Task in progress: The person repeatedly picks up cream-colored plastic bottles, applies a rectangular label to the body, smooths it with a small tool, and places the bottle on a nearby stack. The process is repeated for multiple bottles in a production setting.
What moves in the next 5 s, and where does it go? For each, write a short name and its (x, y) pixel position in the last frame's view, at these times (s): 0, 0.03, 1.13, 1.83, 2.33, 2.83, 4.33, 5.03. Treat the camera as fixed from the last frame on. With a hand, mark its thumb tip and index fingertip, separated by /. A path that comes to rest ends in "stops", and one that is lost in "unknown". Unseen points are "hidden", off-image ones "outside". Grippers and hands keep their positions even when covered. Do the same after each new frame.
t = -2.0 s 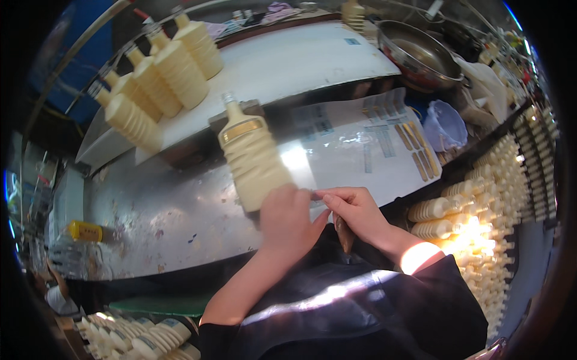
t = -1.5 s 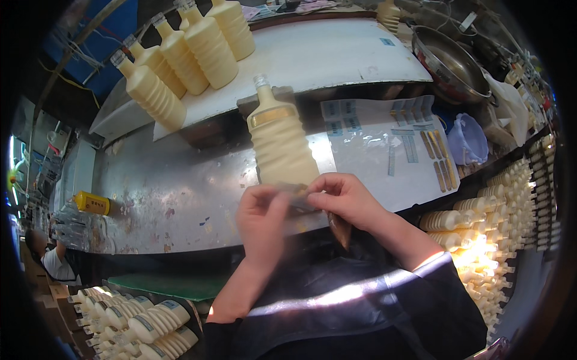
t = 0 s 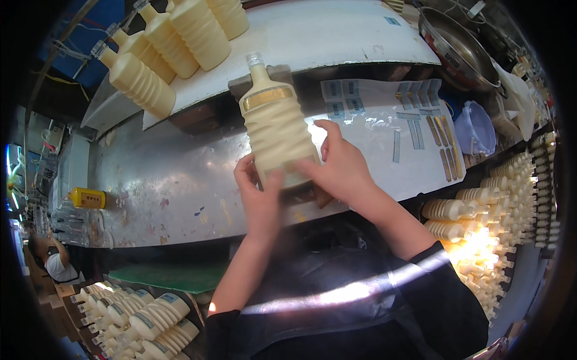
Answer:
brown flat scraper: (323, 196) (320, 197) (333, 198) (332, 198) (333, 198) (335, 196) (329, 167) (318, 170)
blue label with gold emblem: (288, 168) (286, 168) (290, 169) (288, 169) (289, 168) (289, 168) (289, 169) (301, 166)
right hand: (300, 159)/(315, 132) (299, 157)/(313, 130) (302, 166)/(306, 153) (307, 162)/(302, 149) (307, 162)/(302, 148) (310, 160)/(302, 147) (331, 163)/(335, 147) (308, 202)/(293, 193)

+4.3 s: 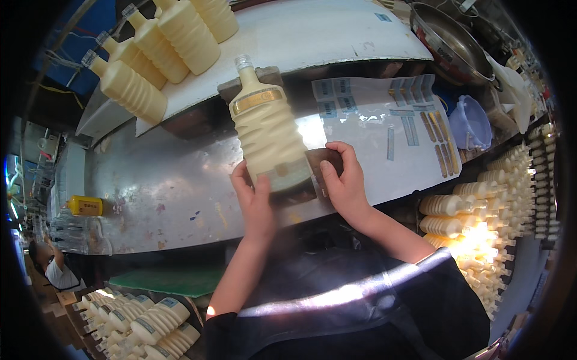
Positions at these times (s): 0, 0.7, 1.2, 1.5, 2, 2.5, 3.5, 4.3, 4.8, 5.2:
brown flat scraper: (321, 167) (310, 171) (301, 174) (295, 176) (311, 178) (319, 171) hidden (287, 145) (310, 145) (285, 126)
blue label with gold emblem: (281, 170) (293, 168) (299, 165) (293, 167) (284, 169) (284, 167) (289, 165) (282, 170) (282, 168) (286, 167)
left hand: (262, 174)/(248, 160) (280, 180)/(254, 156) (282, 178)/(258, 157) (293, 183)/(259, 157) (262, 172)/(248, 159) (262, 169)/(248, 158) (245, 170)/(253, 158) (269, 168)/(243, 150) (262, 175)/(251, 153) (271, 184)/(249, 157)
right hand: (323, 164)/(326, 147) (300, 203)/(284, 195) (290, 207)/(273, 196) (296, 176)/(301, 159) (313, 170)/(319, 157) (322, 164)/(325, 153) (275, 213)/(264, 207) (289, 149)/(293, 135) (309, 149)/(312, 138) (268, 210)/(253, 197)

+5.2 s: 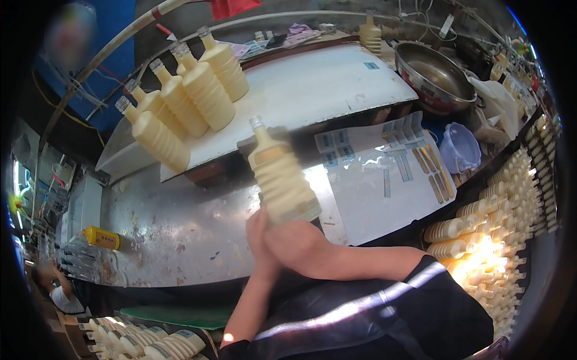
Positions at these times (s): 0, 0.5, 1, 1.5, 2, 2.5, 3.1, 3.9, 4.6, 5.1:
brown flat scraper: (295, 177) (263, 156) (307, 155) (319, 220) (352, 209) (366, 232) (384, 261) (316, 192) (315, 176) (318, 172)
narrow blue label strip: (387, 183) (387, 183) (387, 183) (387, 183) (387, 183) (381, 197) (364, 229) (269, 164) (269, 158) (271, 157)
left hand: (284, 227)/(265, 204) (299, 229)/(273, 205) (296, 230)/(272, 210) (296, 222)/(269, 199) (288, 228)/(283, 202) (290, 229)/(280, 203) (327, 235)/(319, 220) (255, 166)/(258, 169) (252, 160)/(250, 159) (252, 159)/(250, 159)
right hand: (283, 248)/(270, 237) (274, 159)/(269, 145) (310, 151)/(313, 139) (304, 180)/(295, 179) (347, 181)/(346, 180) (383, 230)/(380, 213) (369, 232)/(364, 229) (285, 161)/(288, 166) (285, 150)/(292, 154) (287, 149)/(294, 154)

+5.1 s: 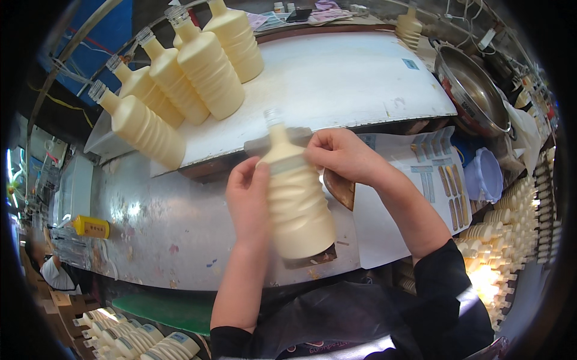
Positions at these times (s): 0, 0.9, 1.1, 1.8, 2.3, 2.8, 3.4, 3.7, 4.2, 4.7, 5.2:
brown flat scraper: (340, 187) (332, 196) (325, 200) (331, 200) (330, 219) (335, 218) (341, 195) (339, 195) (339, 194) (337, 198) (333, 197)
left hand: (262, 163)/(259, 159) (259, 166)/(265, 159) (269, 164)/(266, 160) (252, 167)/(267, 159) (277, 192)/(254, 166) (294, 194)/(260, 168) (261, 170)/(265, 162) (267, 166)/(270, 163) (259, 166)/(268, 164) stops
right hand: (307, 154)/(313, 161) (304, 152)/(302, 151) (296, 158)/(302, 156) (307, 153)/(299, 151) (321, 171)/(310, 156) (324, 175)/(313, 158) (314, 150)/(314, 151) (313, 155)/(315, 152) (312, 153)/(314, 151) (309, 155)/(313, 152) (307, 153)/(310, 152)

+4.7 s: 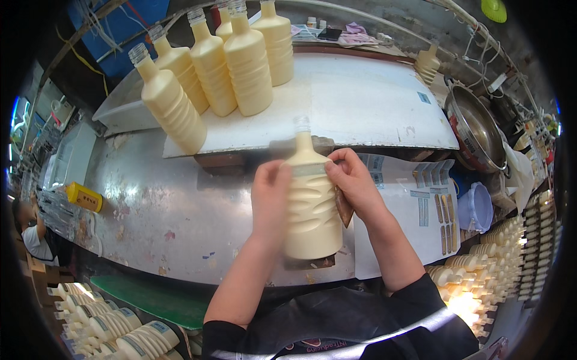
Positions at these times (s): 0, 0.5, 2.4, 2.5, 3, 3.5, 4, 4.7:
cream ribbed bottle: (310, 202) (308, 201) (308, 211) (311, 203) (308, 203) (313, 208) (305, 205) (299, 189)
brown flat scraper: (344, 208) (341, 206) (288, 132) (303, 131) (338, 137) (284, 132) (325, 140) (379, 136)
narrow blue label strip: (308, 169) (305, 170) hidden (297, 171) (304, 172) (302, 171) (300, 171) (295, 165)
left hand: (285, 166)/(285, 164) (282, 165)/(283, 164) (283, 164)/(289, 163) (282, 163)/(286, 163) (274, 169)/(281, 165) (284, 174)/(286, 161) (278, 166)/(280, 164) (260, 179)/(274, 170)
right hand: (326, 164)/(328, 162) (323, 162)/(325, 162) (299, 148)/(297, 125) (310, 141)/(311, 120) (343, 142)/(347, 121) (287, 138)/(292, 129) (333, 149)/(340, 130) (270, 205)/(265, 197)

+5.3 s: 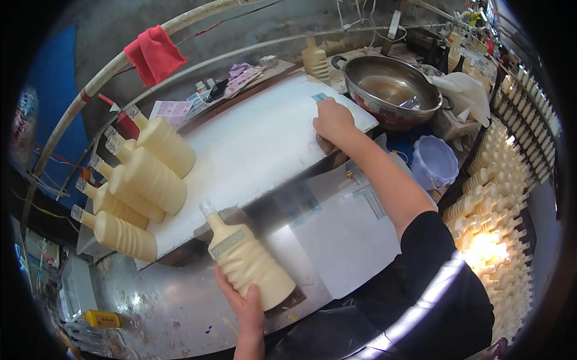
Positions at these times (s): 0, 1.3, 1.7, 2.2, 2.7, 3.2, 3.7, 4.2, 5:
brown flat scraper: (325, 143) hidden hidden (310, 301) (312, 301) (314, 301) (313, 301) (286, 262) (271, 282)
narrow blue label strip: (229, 243) (230, 233) stops
small blue rectangular label: (320, 97) (262, 292) (265, 288) (266, 288) (267, 289) (268, 288) (268, 289) (270, 288) (269, 293)
left hand: (253, 286)/(217, 264) (253, 295)/(237, 279) (253, 282)/(234, 272) (260, 287)/(234, 275) (262, 290)/(235, 276) (262, 292)/(237, 276) (263, 292)/(234, 275) (270, 290)/(234, 275) (256, 286)/(232, 276)
right hand: (320, 119)/(321, 109) (283, 295)/(273, 290) (282, 306)/(274, 297) (277, 283)/(286, 255) (277, 284)/(287, 258) (277, 284)/(285, 256) (277, 284)/(284, 258) (284, 261)/(280, 251) (280, 284)/(274, 268)

